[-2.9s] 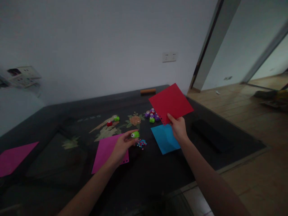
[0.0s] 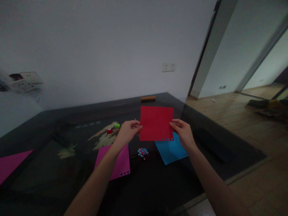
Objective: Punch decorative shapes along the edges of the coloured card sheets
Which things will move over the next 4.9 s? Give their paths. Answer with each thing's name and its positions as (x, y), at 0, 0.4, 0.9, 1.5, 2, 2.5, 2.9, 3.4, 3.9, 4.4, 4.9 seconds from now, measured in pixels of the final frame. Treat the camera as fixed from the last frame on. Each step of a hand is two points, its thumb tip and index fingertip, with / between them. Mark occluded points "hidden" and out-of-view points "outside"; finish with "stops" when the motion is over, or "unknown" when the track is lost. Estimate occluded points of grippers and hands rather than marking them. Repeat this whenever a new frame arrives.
red card sheet: (156, 123) (169, 134) (173, 142) (173, 145) stops
left hand: (143, 127)/(143, 126) (157, 140)/(159, 139) (165, 153)/(164, 143) (166, 160)/(163, 145) (166, 160)/(163, 145) (165, 160)/(164, 146) (166, 160)/(164, 146) (163, 150)/(164, 140) (103, 144)/(107, 141) (106, 146)/(108, 142) (109, 152)/(107, 144)
right hand: (169, 123)/(170, 121) (179, 129)/(179, 127) (180, 136)/(180, 134) (180, 137)/(180, 135) (181, 135)/(179, 133) (181, 135)/(179, 134) (181, 135)/(179, 133) (182, 133)/(181, 132) (182, 127)/(182, 127) (132, 141)/(130, 138) (123, 153)/(123, 142)

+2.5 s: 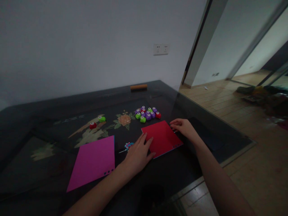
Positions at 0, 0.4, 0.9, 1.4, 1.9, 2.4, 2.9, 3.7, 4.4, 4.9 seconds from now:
pink card sheet: (94, 160) (94, 160) (94, 160) (94, 160) (94, 160) (92, 160) (91, 161) (84, 148) (87, 133) (82, 131)
left hand: (154, 153)/(153, 139) (154, 154)/(153, 139) (151, 145)/(152, 133) (83, 142)/(88, 137) (88, 144)/(90, 139) (92, 150)/(89, 141) (91, 151)/(88, 144) (76, 137)/(75, 137) (91, 143)/(92, 143) (87, 141)/(90, 142)
right hand: (171, 126)/(170, 125) (171, 126)/(170, 124) (173, 124)/(171, 123) (173, 117)/(173, 117) (117, 136)/(115, 133) (108, 149)/(108, 137) (108, 149)/(105, 138) (102, 142)/(102, 138) (107, 130)/(105, 130) (109, 125)/(110, 125)

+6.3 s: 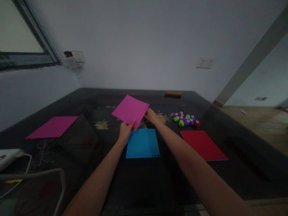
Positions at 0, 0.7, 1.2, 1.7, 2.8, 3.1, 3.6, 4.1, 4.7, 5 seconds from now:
pink card sheet: (130, 112) (134, 111) (148, 117) (154, 126) (153, 131) (152, 131) (152, 131) (150, 137) stops
green craft punch: hidden (149, 117) (168, 127) (177, 136) (180, 135) stops
left hand: (136, 120)/(135, 125) (138, 122)/(137, 129) (155, 130)/(152, 135) (163, 141)/(161, 154) (162, 143)/(157, 158) (161, 144)/(157, 158) (161, 144)/(157, 158) (155, 155)/(154, 155) unknown

